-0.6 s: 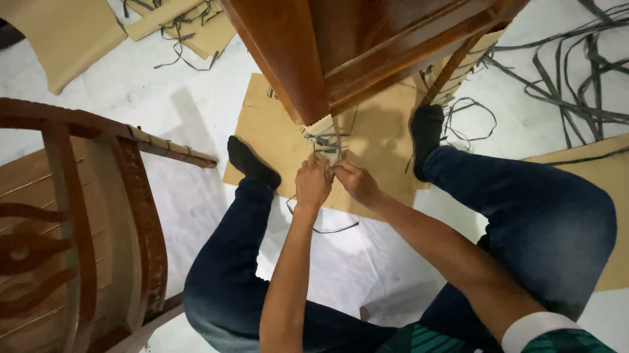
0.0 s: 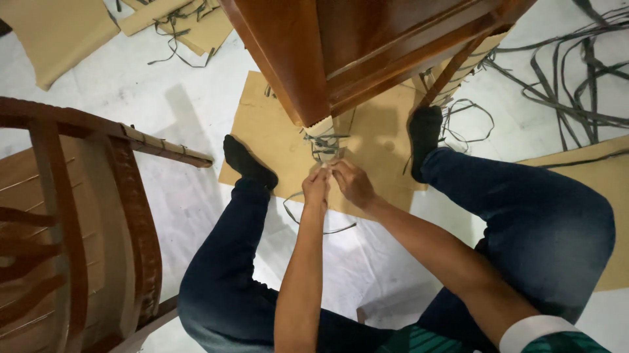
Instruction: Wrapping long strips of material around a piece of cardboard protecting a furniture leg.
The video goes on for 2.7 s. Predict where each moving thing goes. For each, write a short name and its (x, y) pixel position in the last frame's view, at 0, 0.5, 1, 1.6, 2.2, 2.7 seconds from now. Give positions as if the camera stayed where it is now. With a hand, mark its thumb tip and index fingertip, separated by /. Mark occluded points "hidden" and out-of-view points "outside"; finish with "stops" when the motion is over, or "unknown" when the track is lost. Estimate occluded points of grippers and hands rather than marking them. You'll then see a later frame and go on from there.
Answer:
left hand: (326, 168)/(325, 170) (305, 164)/(306, 167) (302, 161)/(303, 162) (304, 159)/(303, 161) (314, 159)/(314, 161) (325, 164)/(321, 165)
right hand: (332, 170)/(332, 169) (348, 155)/(347, 163) (349, 154)/(350, 155) (335, 155)/(339, 166) (333, 160)/(339, 171) (336, 159)/(335, 165)

